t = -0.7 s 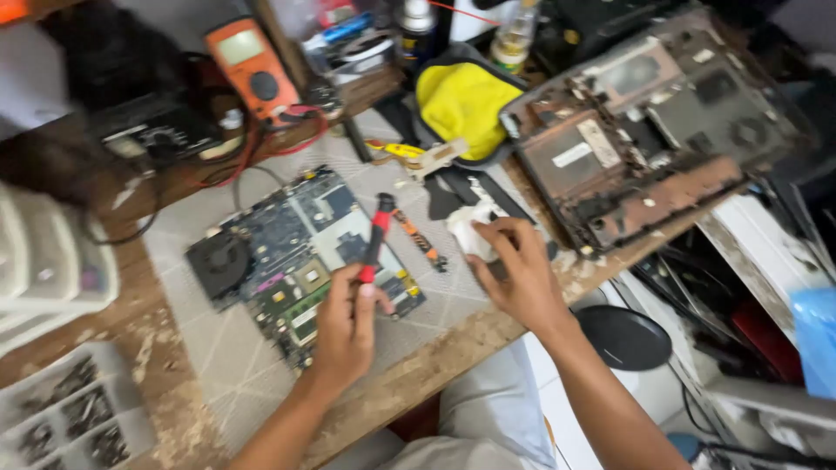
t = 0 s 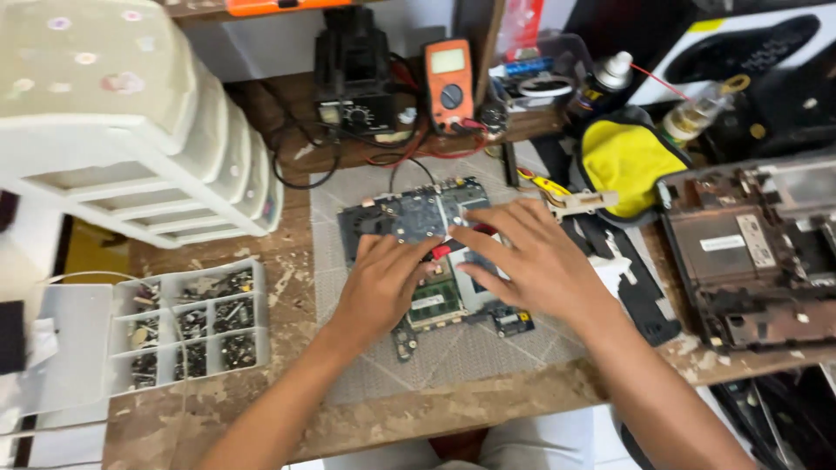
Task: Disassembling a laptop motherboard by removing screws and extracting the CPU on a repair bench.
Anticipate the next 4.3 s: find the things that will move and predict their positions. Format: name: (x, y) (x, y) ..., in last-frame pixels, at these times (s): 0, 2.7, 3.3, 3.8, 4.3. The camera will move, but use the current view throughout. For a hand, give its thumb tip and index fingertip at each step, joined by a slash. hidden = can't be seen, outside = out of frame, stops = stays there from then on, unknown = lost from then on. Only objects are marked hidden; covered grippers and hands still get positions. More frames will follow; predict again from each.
red and black screwdriver: (447, 248) (365, 271) (347, 292) (360, 319) (364, 328)
orange bit case with clear lid: (285, 5) outside (388, 31) (460, 252) (463, 264)
left hand: (435, 267)/(440, 241) (326, 230)/(339, 246) (315, 228)/(330, 245) (386, 242)/(389, 242) (410, 272)/(402, 245)
right hand: (458, 262)/(453, 235) outside (387, 104)/(373, 56) (476, 314)/(477, 288) (479, 319)/(472, 298)

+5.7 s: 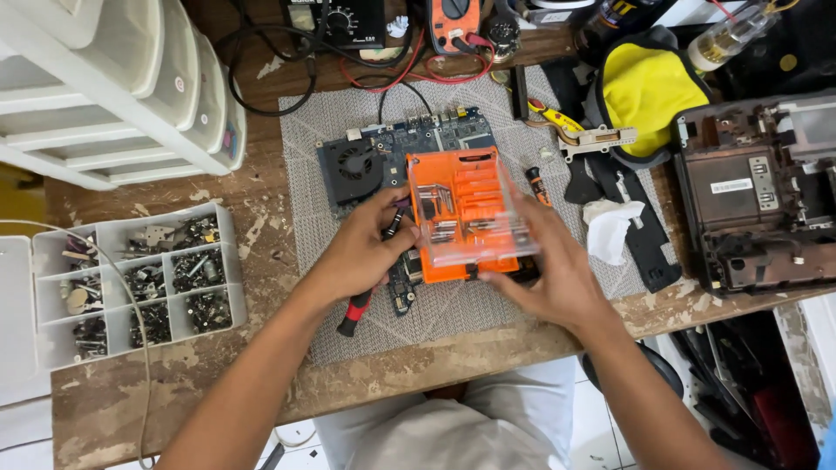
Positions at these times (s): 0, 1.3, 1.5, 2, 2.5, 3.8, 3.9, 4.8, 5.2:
red and black screwdriver: (363, 295) (367, 300) (365, 299) (365, 294) (358, 298) (413, 238) (412, 238) (407, 240) (411, 255)
left hand: (411, 234)/(411, 196) (406, 230)/(419, 207) (405, 227)/(419, 205) (407, 220)/(424, 196) (405, 213)/(422, 184) (422, 234)/(429, 206) (424, 234)/(430, 212) (424, 227)/(426, 219) (427, 249)/(430, 238)
right hand: (483, 268)/(511, 199) (512, 185)/(489, 193) (515, 205)/(494, 215) (491, 222)/(479, 227) (501, 204)/(491, 208) (506, 212)/(490, 207) (503, 208)/(485, 203) (491, 239)/(477, 241) (490, 222)/(481, 224)

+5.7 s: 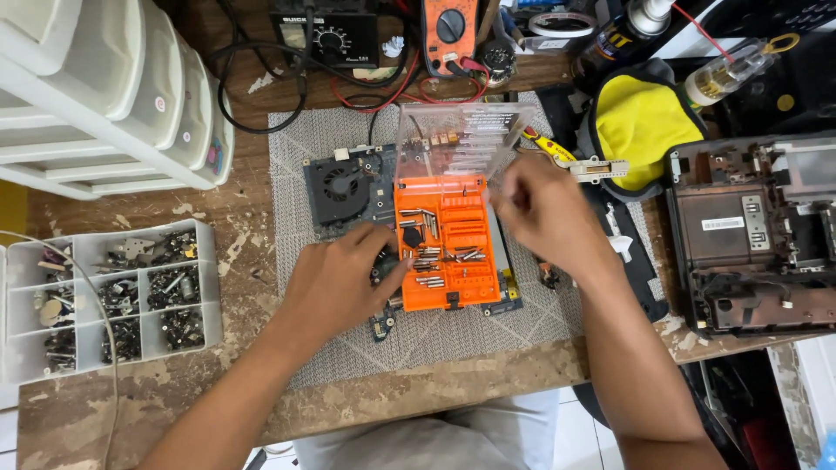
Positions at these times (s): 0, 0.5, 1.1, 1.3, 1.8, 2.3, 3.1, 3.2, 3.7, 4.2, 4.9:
left hand: (403, 263)/(394, 249) (404, 261)/(395, 243) (406, 263)/(410, 231) (400, 261)/(410, 230) (379, 270)/(411, 240) (383, 275)/(415, 248) (396, 270)/(413, 251) (399, 269)/(404, 262) (400, 271)/(417, 249) (403, 269)/(419, 238) (401, 291)/(444, 258)
right hand: (498, 202)/(508, 200) (499, 168)/(484, 169) (504, 170)/(488, 164) (505, 171)/(491, 163) (509, 178)/(492, 167) (512, 197)/(501, 176) (513, 198)/(502, 176) (511, 198)/(502, 175) (510, 186)/(500, 176) (509, 179)/(496, 175) (505, 181)/(491, 180)

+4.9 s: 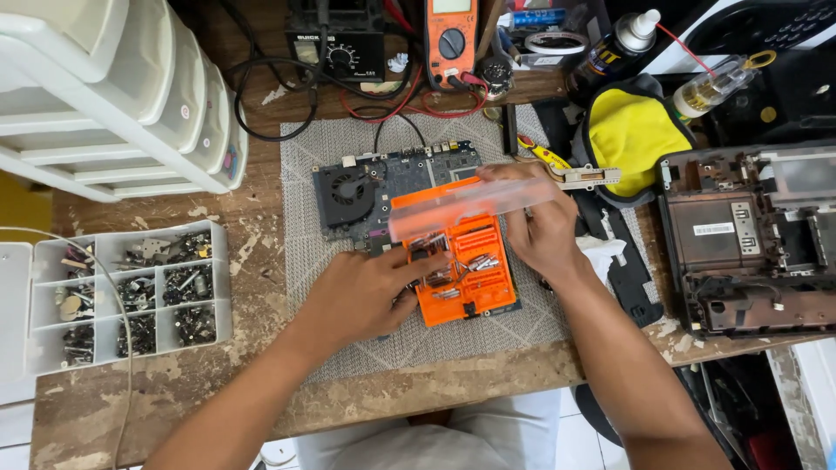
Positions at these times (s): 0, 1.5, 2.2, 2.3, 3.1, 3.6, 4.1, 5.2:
red and black screwdriver: hidden hidden hidden hidden (416, 264) (420, 267) (419, 262) (401, 279)
small metal screwdriver bit: hidden hidden hidden hidden (441, 237) (432, 255) hidden hidden
left hand: (403, 289)/(444, 258) (425, 272)/(432, 248) (437, 256)/(430, 250) (435, 251)/(428, 246) (448, 268)/(433, 242) (450, 275)/(431, 251) (448, 271)/(436, 231) (435, 285)/(405, 278)
right hand: (501, 184)/(488, 183) (486, 187)/(475, 189) (479, 175)/(475, 181) (475, 178)/(481, 175) (458, 234)/(454, 231) (443, 249)/(438, 251) (442, 248)/(436, 228) (481, 342)/(502, 296)

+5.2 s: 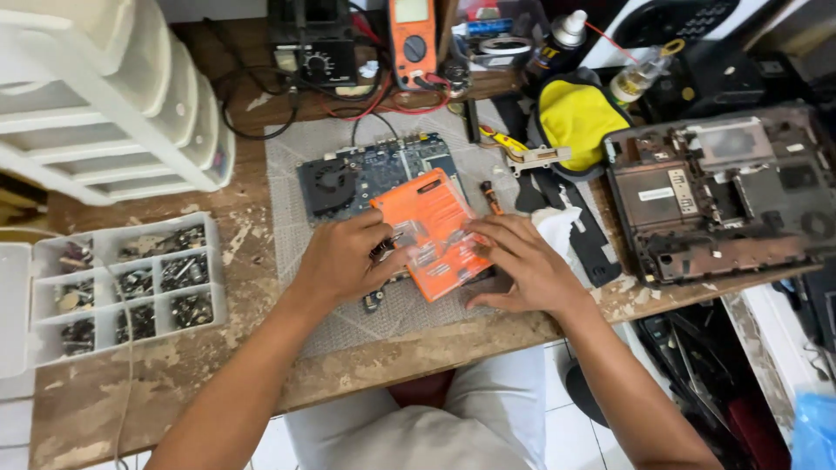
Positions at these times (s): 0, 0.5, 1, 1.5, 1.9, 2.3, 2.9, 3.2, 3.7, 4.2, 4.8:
red and black screwdriver: (383, 248) hidden hidden hidden hidden hidden (368, 225) (399, 212) (445, 168) (415, 170) (374, 174)
orange bit case with clear lid: (434, 232) (433, 236) (422, 231) outside outside outside outside hidden hidden hidden hidden
small metal screwdriver bit: hidden hidden hidden hidden (338, 182) (336, 176) (324, 163) (339, 177) (360, 186) hidden hidden
left hand: (413, 248)/(387, 249) (402, 228)/(377, 258) (370, 204)/(362, 251) (343, 193)/(350, 217) (343, 195)/(348, 210) (334, 200)/(346, 215) (331, 176)/(340, 175) (345, 182)/(351, 183) (345, 179)/(362, 183) (356, 236)/(355, 201) (351, 245)/(342, 217)
right hand: (459, 300)/(474, 256) (454, 286)/(454, 249) (450, 278)/(454, 254) (329, 56)/(342, 20) outside outside (380, 171)/(365, 173) (406, 203)/(398, 198) (435, 179)/(442, 162) (413, 183)/(440, 143) (378, 182)/(387, 145)

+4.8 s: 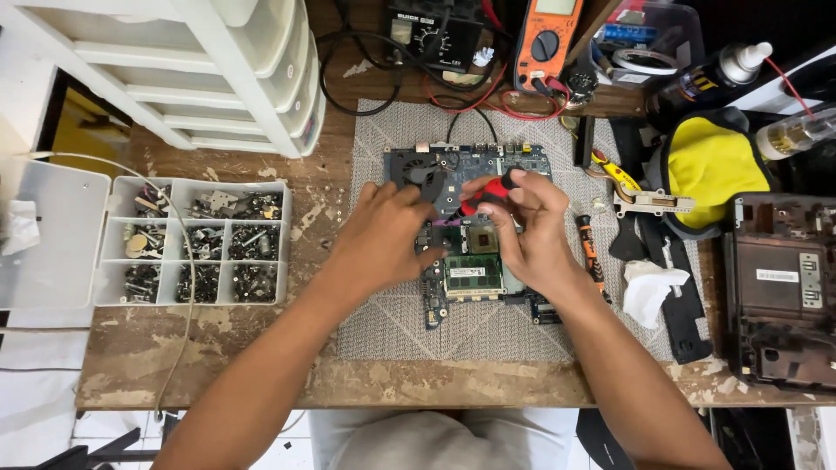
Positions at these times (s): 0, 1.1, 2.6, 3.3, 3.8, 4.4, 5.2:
red and black screwdriver: (486, 196) (470, 192) (545, 171) (578, 145) (575, 214) (566, 214) (566, 214)
square CPU chip: (448, 240) (448, 240) (448, 240) (454, 211) (469, 219) (481, 225) (493, 236)
left hand: (431, 259)/(427, 225) (430, 258)/(430, 227) (433, 258)/(431, 227) (444, 212)/(448, 208) (453, 215)/(459, 217) (465, 220)/(488, 202) (486, 262)/(503, 218)
right hand: (486, 204)/(514, 170) (459, 208)/(485, 171) (541, 189)/(598, 141) (572, 172)/(630, 124) (572, 223)/(581, 187) (622, 195)/(635, 197) (612, 187)/(617, 174)

